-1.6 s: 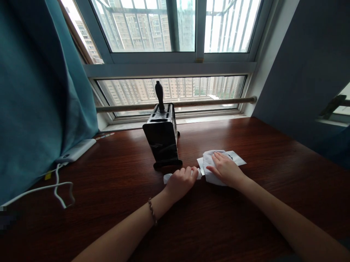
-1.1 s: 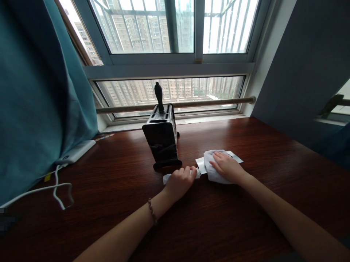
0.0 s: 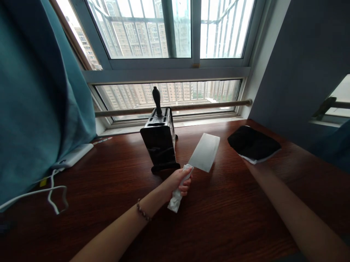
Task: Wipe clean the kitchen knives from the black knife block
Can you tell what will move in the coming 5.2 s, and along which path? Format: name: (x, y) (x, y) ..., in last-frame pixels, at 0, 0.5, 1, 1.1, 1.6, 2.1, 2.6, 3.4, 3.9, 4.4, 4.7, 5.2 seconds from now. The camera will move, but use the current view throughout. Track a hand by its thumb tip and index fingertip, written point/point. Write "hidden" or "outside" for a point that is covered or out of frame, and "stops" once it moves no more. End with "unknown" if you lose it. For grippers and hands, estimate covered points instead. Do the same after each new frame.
steel cleaver: (202, 155) (208, 164) (197, 171) (218, 152) (214, 156) (216, 159) (217, 159) (199, 171) (218, 157) (197, 171) (218, 158) (199, 171)
white and black cloth: (253, 144) (234, 150) (212, 170) (211, 172) (212, 175) (208, 181) (209, 183) (214, 175) (209, 179) (213, 177) (210, 182) (215, 175)
left hand: (192, 167)/(192, 177) (197, 173)/(193, 182) stops
right hand: (248, 142)/(231, 144) (237, 143)/(225, 147) (210, 163)/(203, 157) (207, 167)/(200, 161) (206, 170)/(201, 162) (202, 175)/(197, 167) (202, 175)/(196, 169) (209, 162)/(206, 162) (205, 171)/(200, 167) (209, 164)/(204, 163) (205, 171)/(198, 169) (211, 161)/(208, 163)

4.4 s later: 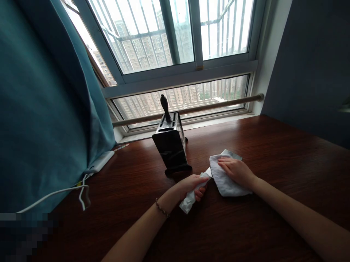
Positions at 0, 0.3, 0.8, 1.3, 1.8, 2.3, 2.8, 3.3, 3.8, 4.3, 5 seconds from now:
steel cleaver: (209, 172) (229, 158) (211, 172) (231, 158) (232, 157) (225, 161) (219, 172) (219, 172) (234, 158) stops
white and black cloth: (226, 178) (224, 184) (229, 176) (224, 184) (226, 183) (237, 198) (233, 169) (232, 165) (225, 176) (224, 179) (225, 180)
right hand: (221, 165)/(216, 164) (217, 172)/(210, 170) (223, 162)/(220, 163) (218, 169)/(212, 168) (219, 169)/(217, 171) (219, 170)/(226, 180) (229, 157)/(230, 162) (229, 156)/(226, 158) (221, 165)/(215, 162) (219, 171)/(211, 168) (219, 171)/(211, 170)

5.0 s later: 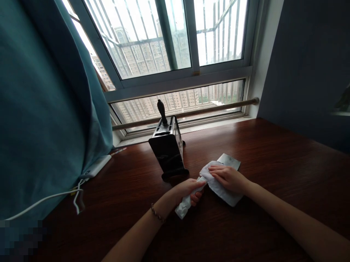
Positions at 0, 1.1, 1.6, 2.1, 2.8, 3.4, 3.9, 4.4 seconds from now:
steel cleaver: (228, 162) (212, 179) (209, 178) (216, 176) (215, 177) (212, 179) (211, 179) (214, 180)
white and black cloth: (220, 183) (228, 178) (224, 179) (236, 167) (239, 166) (227, 176) (220, 170) (222, 165)
right hand: (215, 175)/(208, 173) (220, 163)/(219, 168) (216, 167)/(217, 172) (231, 155)/(234, 161) (222, 159)/(223, 167) (221, 160)/(223, 170) (217, 165)/(217, 170) (218, 164)/(218, 168)

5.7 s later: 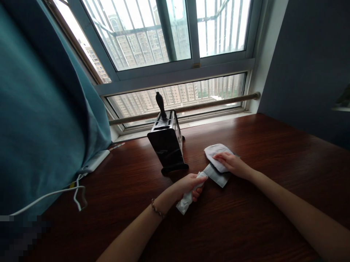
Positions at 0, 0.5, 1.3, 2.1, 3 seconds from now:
steel cleaver: (215, 174) (217, 175) (216, 163) (190, 149) (213, 145)
white and black cloth: (218, 156) (222, 153) (235, 144) (237, 182) (237, 182)
white wet wipe: (186, 199) (188, 201) (186, 199) (149, 257) (195, 245)
left hand: (208, 177)/(202, 185) (211, 180)/(204, 186) (208, 176)/(201, 182) (175, 195)/(173, 200) (201, 179)/(206, 190)
right hand: (220, 160)/(215, 159) (221, 159)/(215, 155) (237, 144)/(234, 141) (239, 154)/(234, 143) (194, 233)/(183, 237)

